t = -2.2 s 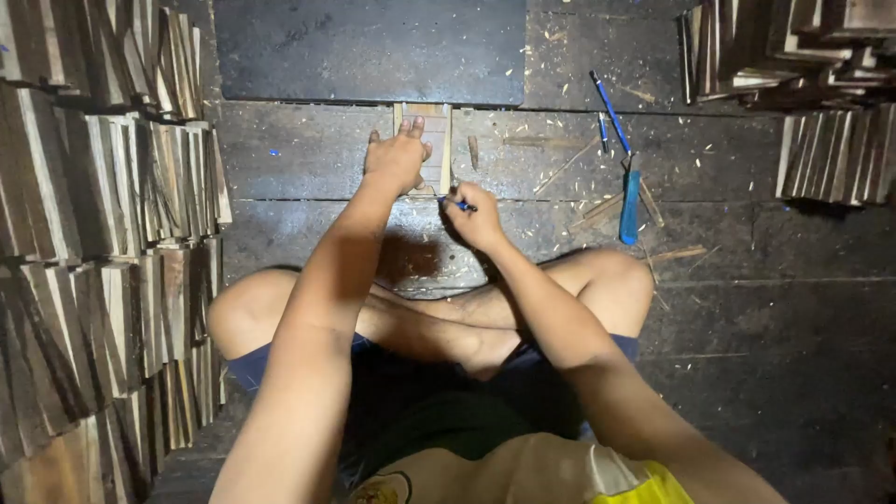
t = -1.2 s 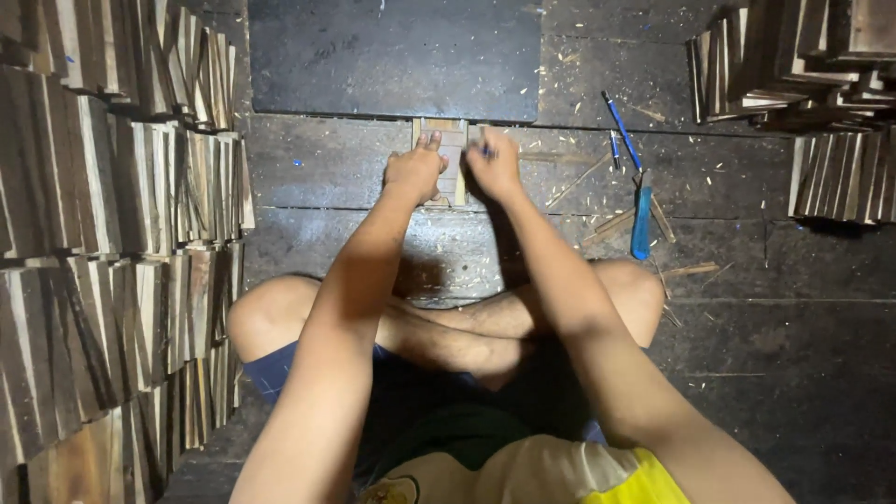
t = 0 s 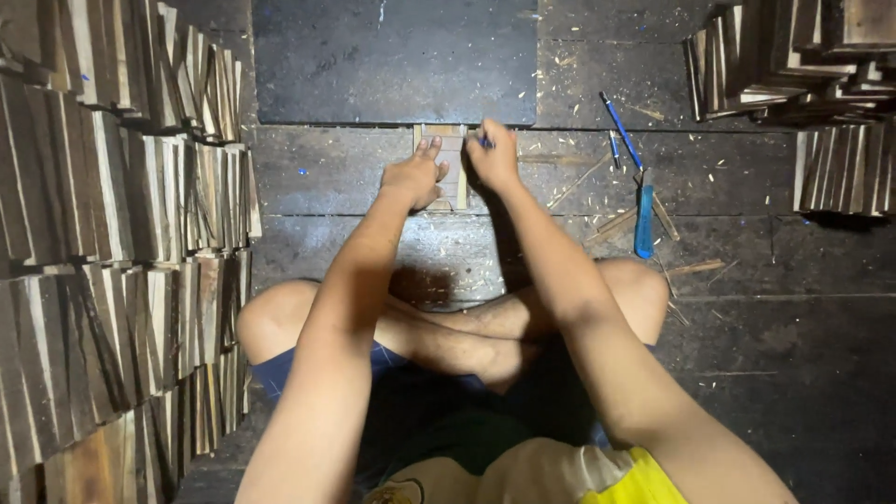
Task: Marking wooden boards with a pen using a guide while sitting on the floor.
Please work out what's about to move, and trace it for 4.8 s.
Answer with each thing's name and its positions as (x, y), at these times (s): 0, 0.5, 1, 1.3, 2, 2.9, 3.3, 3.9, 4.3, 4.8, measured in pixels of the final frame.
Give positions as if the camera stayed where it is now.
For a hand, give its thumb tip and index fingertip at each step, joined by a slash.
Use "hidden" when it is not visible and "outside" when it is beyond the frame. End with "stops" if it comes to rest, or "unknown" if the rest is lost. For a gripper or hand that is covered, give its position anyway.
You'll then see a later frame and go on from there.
blue pen: (484, 141) (469, 225) (457, 220) (456, 217) (455, 217) (460, 219) (461, 220) (487, 239) (461, 172) (430, 178)
left hand: (439, 194)/(446, 171) (439, 192)/(449, 173) (441, 190)/(451, 173) (440, 192)/(451, 175) (442, 189)/(453, 174) (444, 187)/(453, 164) (445, 190)/(455, 174) (446, 173)/(454, 172) (483, 205)/(465, 179) (469, 203)/(454, 189)
right hand: (471, 142)/(481, 144) (458, 220)/(470, 225) (447, 211)/(459, 222) (446, 210)/(459, 220) (445, 210)/(457, 221) (454, 214)/(461, 224) (455, 214)/(464, 220) (476, 228)/(482, 235) (449, 173)/(453, 170) (422, 194)/(423, 189)

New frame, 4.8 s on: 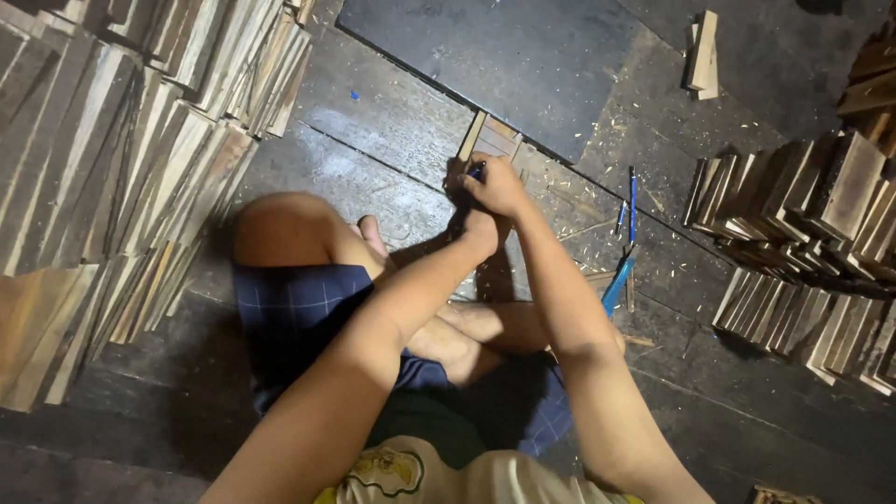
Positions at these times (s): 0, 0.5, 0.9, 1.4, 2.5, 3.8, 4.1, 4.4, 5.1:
blue pen: (476, 171) (469, 166) (475, 151) (488, 144) (482, 173) (518, 142) (516, 140) (515, 133) (532, 136)
left hand: (501, 211)/(491, 191) (499, 214)/(493, 208) (503, 218)/(494, 207) (500, 231)/(497, 211) (504, 233)/(504, 212) (477, 167)/(464, 147) stops
right hand: (461, 182)/(464, 177) (457, 180)/(456, 170) (465, 158)/(464, 152) (477, 151)/(479, 148) (469, 180)/(471, 178) (502, 139)/(509, 136) (497, 135)/(504, 136) (494, 132)/(499, 132) (511, 139)/(520, 142)

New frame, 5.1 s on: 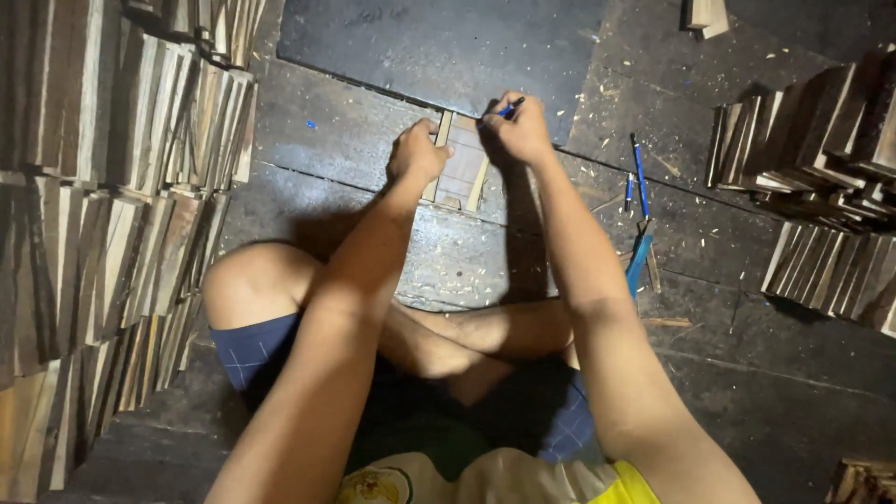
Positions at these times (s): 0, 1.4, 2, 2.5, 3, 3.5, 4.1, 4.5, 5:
blue pen: (508, 109) (499, 108) (493, 106) (482, 95) (530, 150) (478, 188) (486, 188) (537, 228) (556, 300)
flat brown notched guide template: (461, 164) (461, 164) (461, 164) (461, 164) (461, 164) (403, 135) (451, 64) (462, 91) (462, 91)
yellowish wooden board with a knot: (459, 162) (459, 162) (459, 162) (459, 162) (459, 162) (459, 162) (457, 159) (502, 187) (498, 297)
left hand: (450, 149)/(438, 131) (449, 149)/(442, 134) (446, 149)/(437, 132) (448, 150)/(438, 135) (446, 161)/(429, 140) (429, 157)/(396, 117) (465, 91)/(441, 41) (478, 142)/(476, 123) (477, 299)/(470, 247)
right hand: (488, 117)/(496, 118) (483, 116)/(487, 114) (471, 111)/(477, 112) (480, 117)/(487, 111) (522, 148)/(524, 142) (435, 213)/(487, 182) (458, 188)/(472, 177) (504, 225)/(522, 214) (535, 315)/(529, 294)

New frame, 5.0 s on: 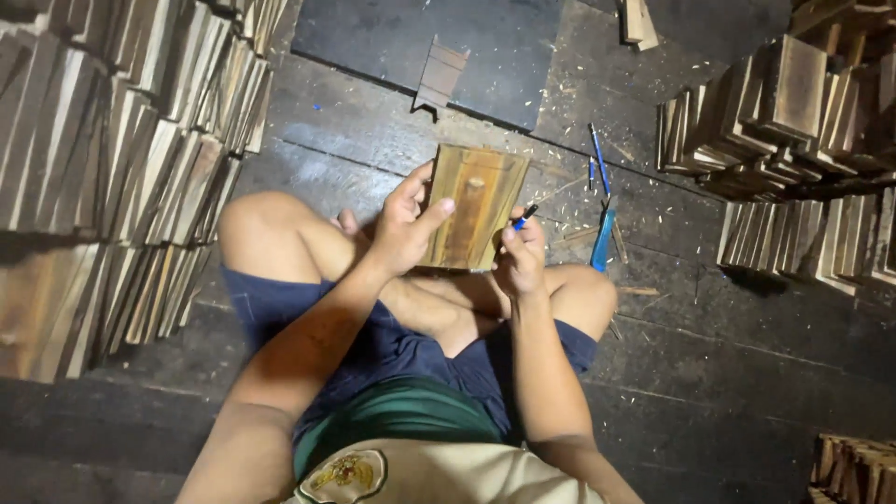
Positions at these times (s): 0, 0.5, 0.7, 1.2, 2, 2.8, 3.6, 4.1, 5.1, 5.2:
blue pen: (524, 217) (524, 246) (525, 252) (527, 269) (484, 258) (446, 248) (446, 248) (446, 248) (813, 112) (803, 116)
yellowish wooden board with a knot: (473, 207) (458, 274) (456, 283) (459, 288) (428, 247) (36, 307) (16, 316) stops
left hand: (454, 202)/(447, 157) (433, 250)/(445, 216) (428, 257)/(441, 224) (429, 273)/(435, 237) (434, 302)/(411, 216) (115, 344)/(35, 292) (106, 351)/outside (86, 343)/(17, 361) (442, 116)/(427, 92) (436, 114)/(424, 92)
right hand: (507, 229)/(501, 217) (501, 249)/(503, 223) (500, 256)/(502, 231) (498, 281)/(512, 249) (447, 264)/(473, 233) (425, 257)/(429, 244) (424, 257)/(429, 245) (425, 255)/(430, 246) (763, 105)/(818, 111) (757, 116)/(801, 121)

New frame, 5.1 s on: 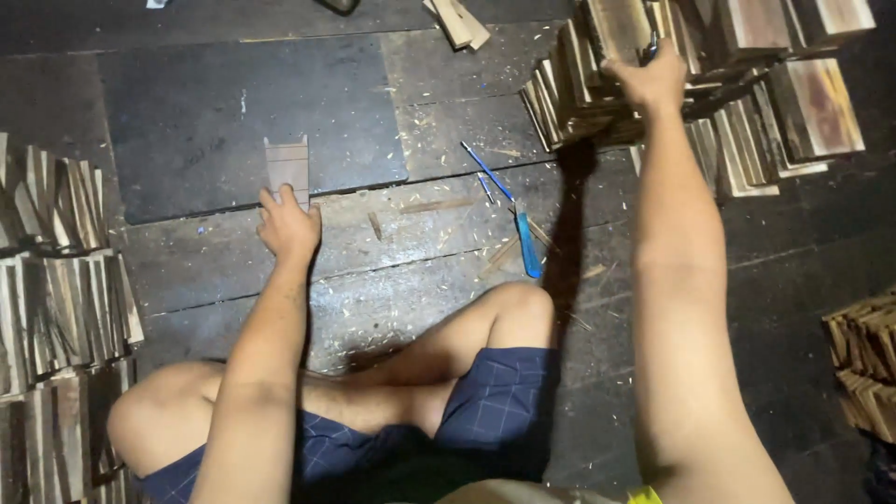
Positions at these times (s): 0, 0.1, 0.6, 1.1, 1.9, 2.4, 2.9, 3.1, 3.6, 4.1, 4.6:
blue pen: (651, 49) (643, 59) (454, 232) (361, 245) (379, 251) (364, 258) (351, 257) (353, 258) (357, 259) (374, 253) (387, 212)
flat brown notched guide template: (287, 175) (286, 177) (242, 207) (234, 244) (323, 239) (341, 235) stops
brown wooden board with a pale edge: (620, 28) (623, 41) (413, 203) (341, 233) stops
left hand: (314, 207)/(288, 192) (307, 209)/(285, 195) (288, 244)/(241, 221) (282, 274)/(233, 259) (343, 270)/(315, 251) (336, 278)/(334, 245) (338, 277)/(331, 246) (341, 278)/(335, 247) (344, 278)/(337, 248) (339, 260)/(333, 226) (342, 249)/(348, 225)
right hand: (603, 63)/(656, 44) (601, 77)/(645, 62) (421, 249)/(458, 221) (333, 259)/(372, 247) (362, 258)/(370, 239) (351, 279)/(355, 239) (348, 274)/(349, 242) (351, 273)/(350, 243) (354, 274)/(354, 243) (365, 253)/(367, 245) (374, 210)/(377, 205)

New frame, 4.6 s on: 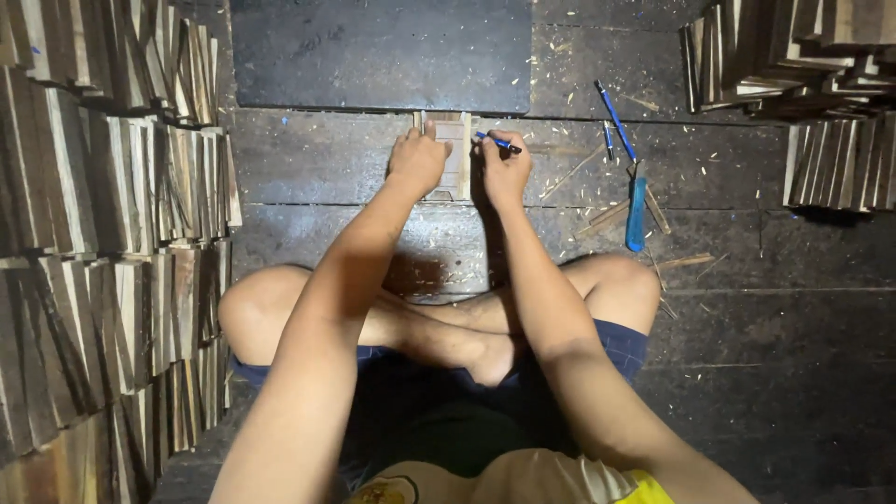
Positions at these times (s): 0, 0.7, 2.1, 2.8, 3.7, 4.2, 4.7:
blue pen: (500, 143) (489, 126) (480, 207) (481, 222) (458, 208) stops
left hand: (438, 173)/(449, 148) (442, 182)/(450, 148) (447, 157)/(449, 159) (450, 156)/(454, 149) (419, 175)/(452, 148) stops
right hand: (487, 138)/(491, 133) (474, 121)/(479, 121) (467, 204)/(475, 208) (468, 217)/(475, 221) (446, 200)/(463, 215) (442, 202)/(459, 215) (453, 202)/(463, 214)

